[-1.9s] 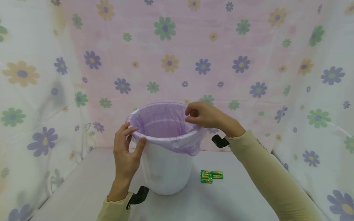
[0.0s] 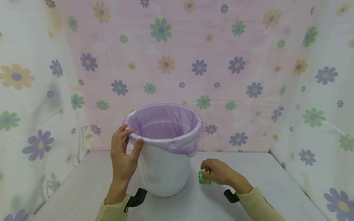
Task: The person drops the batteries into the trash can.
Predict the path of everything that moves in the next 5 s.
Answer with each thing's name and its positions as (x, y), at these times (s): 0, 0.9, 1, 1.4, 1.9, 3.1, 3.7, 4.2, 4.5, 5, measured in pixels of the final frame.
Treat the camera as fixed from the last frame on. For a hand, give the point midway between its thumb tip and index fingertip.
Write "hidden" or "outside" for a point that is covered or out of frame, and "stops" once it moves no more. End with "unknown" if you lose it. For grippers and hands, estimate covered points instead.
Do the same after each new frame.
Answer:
green and yellow battery: (205, 182) (204, 182) (204, 182) (204, 183) (202, 185) (207, 163) (213, 135) (195, 120) (182, 119) (174, 122)
right hand: (198, 173) (196, 183) (196, 184) (197, 184) (197, 188) (203, 165) (207, 138) (190, 122) (178, 121) (170, 123)

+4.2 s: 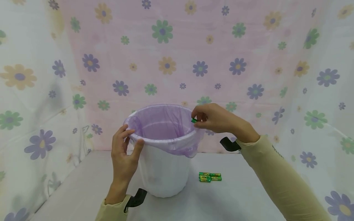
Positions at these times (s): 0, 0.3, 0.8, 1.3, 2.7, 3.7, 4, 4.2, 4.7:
green and yellow battery: (195, 121) (183, 120) (174, 122) (171, 124) hidden hidden hidden hidden hidden
right hand: (190, 123) (179, 122) (171, 124) (167, 126) (192, 121) (207, 157) (204, 166) (202, 171) (199, 179)

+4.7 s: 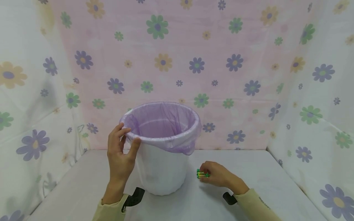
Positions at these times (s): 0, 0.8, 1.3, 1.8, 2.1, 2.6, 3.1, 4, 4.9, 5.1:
green and yellow battery: (202, 177) (202, 178) (200, 182) (200, 181) (202, 174) (208, 156) (206, 121) (170, 116) hidden hidden
right hand: (197, 177) (196, 181) (195, 184) (195, 182) (198, 176) (204, 158) (202, 124) (168, 118) (164, 122) (164, 121)

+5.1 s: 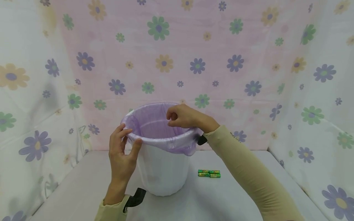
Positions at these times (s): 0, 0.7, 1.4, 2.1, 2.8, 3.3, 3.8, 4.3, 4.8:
right hand: (165, 122) (190, 116) (209, 140) (208, 164) (209, 175) (208, 178) (210, 180) stops

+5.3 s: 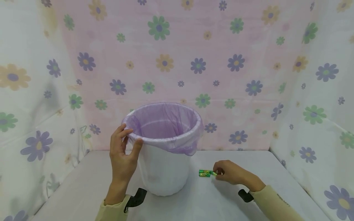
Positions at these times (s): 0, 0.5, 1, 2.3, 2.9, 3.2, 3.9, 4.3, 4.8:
green and yellow battery: (215, 174) (215, 156) (208, 125) (169, 122) hidden hidden hidden hidden hidden
right hand: (211, 176) (211, 159) (203, 127) (166, 124) (166, 123) (169, 121) (194, 121) (203, 131) (206, 149)

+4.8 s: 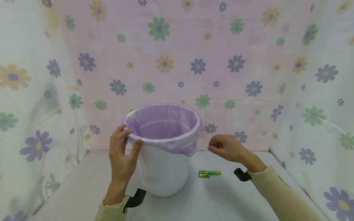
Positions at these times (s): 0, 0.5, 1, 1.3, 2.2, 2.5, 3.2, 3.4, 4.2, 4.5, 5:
green and yellow battery: (204, 176) (204, 176) (204, 176) (204, 176) (203, 178) (202, 180) (204, 174) (207, 168) (210, 124) (195, 117) (175, 118)
right hand: (205, 149) (203, 163) (200, 172) (198, 175) (198, 181) (198, 182) (202, 176) (204, 170) (208, 126) (193, 120) (175, 120)

